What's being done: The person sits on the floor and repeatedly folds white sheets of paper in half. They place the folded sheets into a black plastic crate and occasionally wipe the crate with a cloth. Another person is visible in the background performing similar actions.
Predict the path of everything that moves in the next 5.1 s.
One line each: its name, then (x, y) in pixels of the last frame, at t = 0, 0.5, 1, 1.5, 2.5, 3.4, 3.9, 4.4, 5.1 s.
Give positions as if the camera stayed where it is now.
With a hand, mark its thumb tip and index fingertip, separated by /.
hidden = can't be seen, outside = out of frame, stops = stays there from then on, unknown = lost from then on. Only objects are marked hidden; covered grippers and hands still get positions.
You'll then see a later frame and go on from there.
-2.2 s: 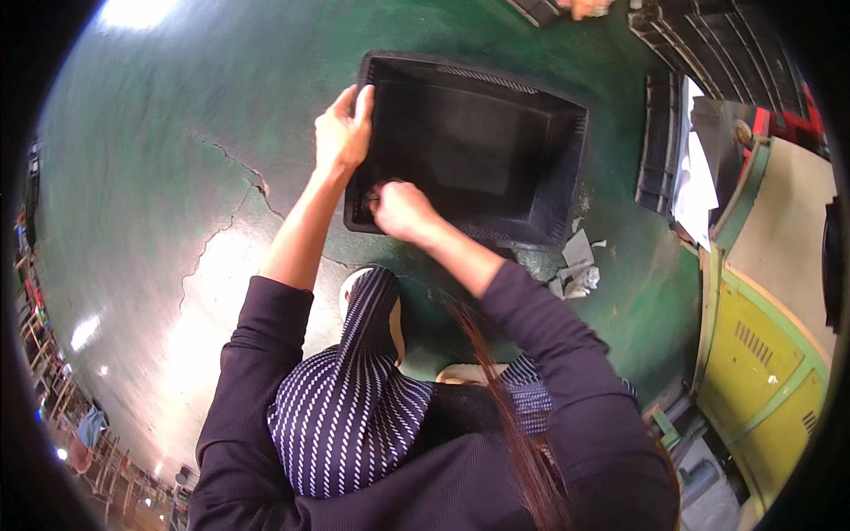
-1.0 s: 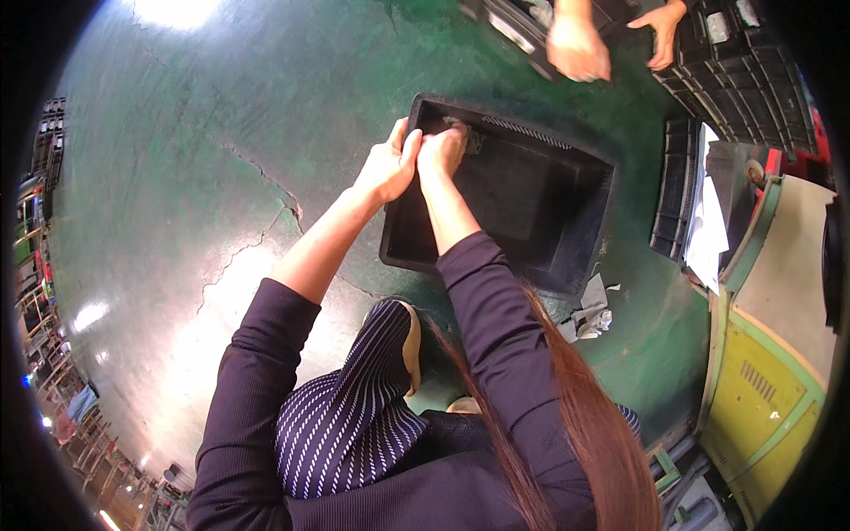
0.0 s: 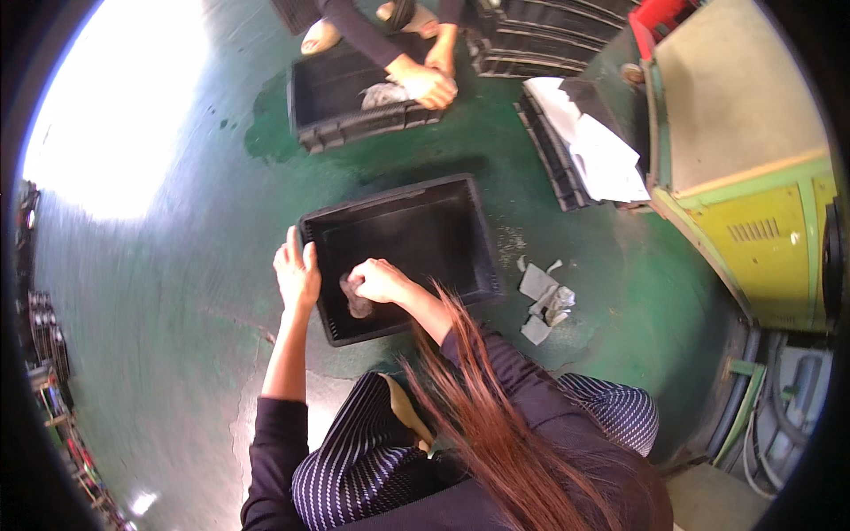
black plastic crate: (398, 255) (362, 246) (362, 246) (362, 246) (362, 246) (453, 161) (476, 140) (427, 158) (397, 146)
crumpled gray cloth: (356, 293) (432, 318) (371, 324) (304, 319) (287, 330) (313, 325) (289, 334) (283, 329) (293, 323)
white paper sheet: (604, 157) (603, 153) (620, 111) (424, 249) (392, 264) (409, 154) stops
left hand: (309, 247)/(291, 227) (372, 285)/(394, 276) (321, 301)/(337, 288) (278, 294)/(292, 277) (271, 312)/(283, 294) (283, 287)/(301, 268) (274, 304)/(288, 284) (271, 303)/(282, 285) (269, 311)/(283, 296)
right hand: (361, 289)/(355, 279) (554, 171)/(563, 150) (677, 99)/(685, 82) (392, 298)/(388, 293) (384, 275)/(403, 232) (535, 240)/(535, 240) (538, 218)/(539, 217) (532, 209)/(535, 202) (511, 183)/(516, 177)

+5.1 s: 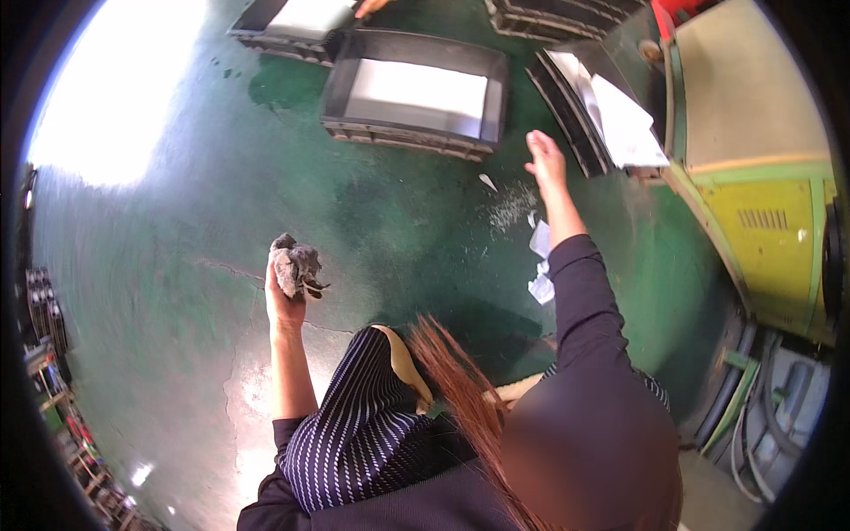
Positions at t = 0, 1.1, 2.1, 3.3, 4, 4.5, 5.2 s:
crumpled gray cloth: (297, 267) (362, 308) (253, 323) (236, 349) stops
black plastic crate: (592, 109) (593, 109) (361, 267) (332, 217) stops
white paper sheet: hidden hidden (406, 263) (345, 233) (289, 270) (269, 345) (191, 177)
white paper sheet: hidden hidden (343, 211) hidden (365, 212) (320, 220) (274, 255)
left hand: (270, 259)/(286, 243) (361, 293)/(357, 277) (269, 337)/(251, 319) (257, 258)/(237, 209) (244, 306)/(250, 296) (222, 343)/(235, 334) (206, 288)/(211, 269)
right hand: (530, 139)/(534, 135) (618, 159)/(607, 163) (495, 240)/(492, 222) (396, 160)/(395, 176) (378, 166)/(395, 137) (333, 173)/(336, 165) (355, 119)/(348, 81)

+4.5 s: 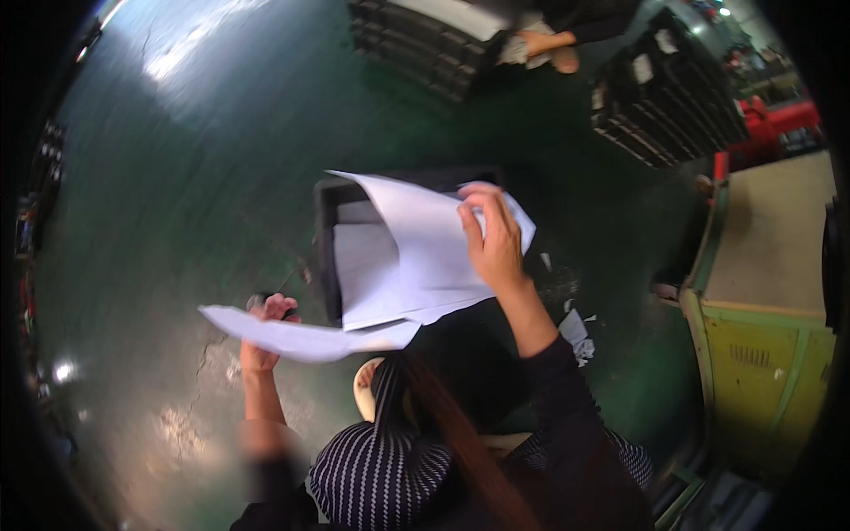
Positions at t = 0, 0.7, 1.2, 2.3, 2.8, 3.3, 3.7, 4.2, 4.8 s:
white paper sheet: (305, 339) (317, 135) hidden (314, 228) (302, 219) (234, 239) (209, 227) hidden hidden
white paper sheet: (432, 246) (354, 254) (307, 267) (350, 266) hidden hidden hidden hidden hidden
white paper sheet: (368, 272) (368, 272) (368, 272) (304, 332) (315, 310) (255, 315) (230, 329) (234, 373) (341, 290)
printed paper sheet: hidden hidden hidden (436, 278) (436, 278) (436, 278) (436, 278) (403, 272) (465, 193)
left hand: (254, 317)/(271, 314) (276, 258)/(287, 240) (252, 301)/(261, 291) (233, 301)/(277, 296) (232, 327)/(268, 311) (218, 348)/(217, 334) (210, 358)/(210, 336) (211, 374)/(208, 351) (278, 301)/(277, 290)
right hand: (464, 210)/(472, 204) (567, 200)/(566, 163) (534, 149)/(540, 135) (377, 377)/(368, 365) (367, 382)/(364, 365) (402, 319)/(390, 276) (424, 293)/(414, 272) (491, 277)/(467, 263) (555, 158)/(544, 157)

